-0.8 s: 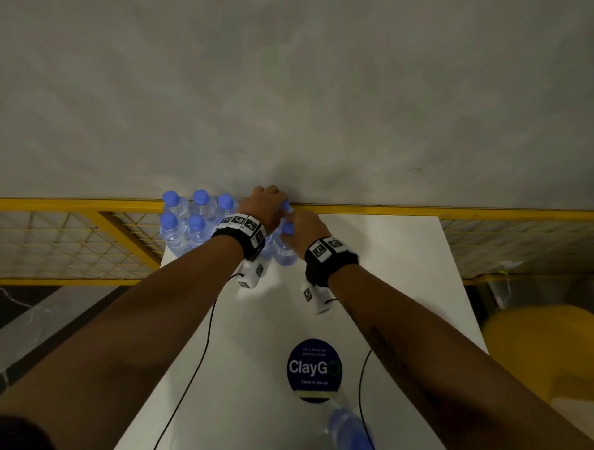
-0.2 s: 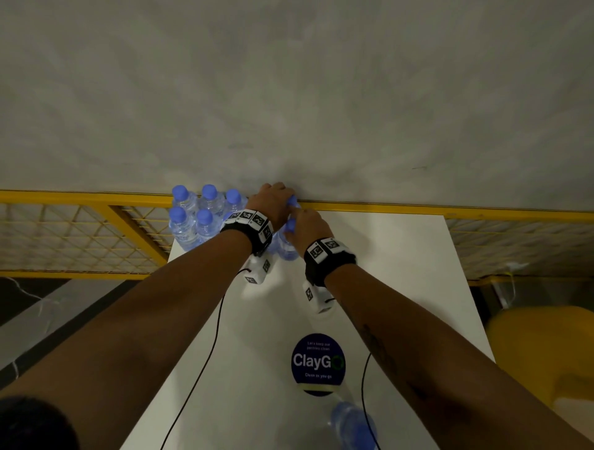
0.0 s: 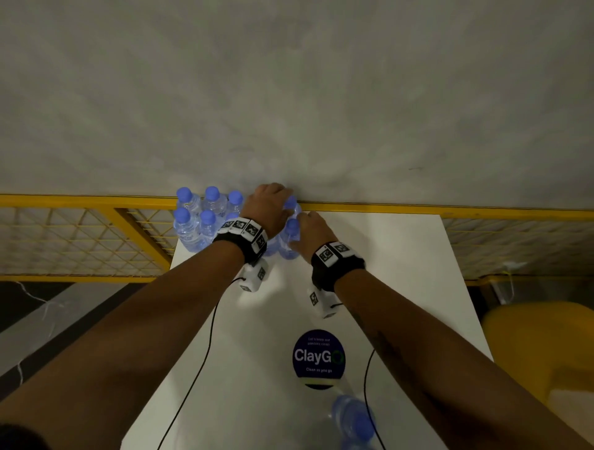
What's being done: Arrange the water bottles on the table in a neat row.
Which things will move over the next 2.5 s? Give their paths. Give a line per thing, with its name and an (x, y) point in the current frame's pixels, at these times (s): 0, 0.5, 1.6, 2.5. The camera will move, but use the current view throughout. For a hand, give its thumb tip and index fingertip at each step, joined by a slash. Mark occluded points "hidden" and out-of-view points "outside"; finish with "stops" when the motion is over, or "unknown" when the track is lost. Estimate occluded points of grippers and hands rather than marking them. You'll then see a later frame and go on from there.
small clear water bottle with blue cap: (353, 418) (353, 418) (334, 237) (313, 219)
left hand: (291, 210)/(289, 193) (364, 392)/(357, 369) (331, 226)/(331, 220) unknown
right hand: (287, 239)/(297, 225) (362, 402)/(366, 380) outside/(360, 443) unknown

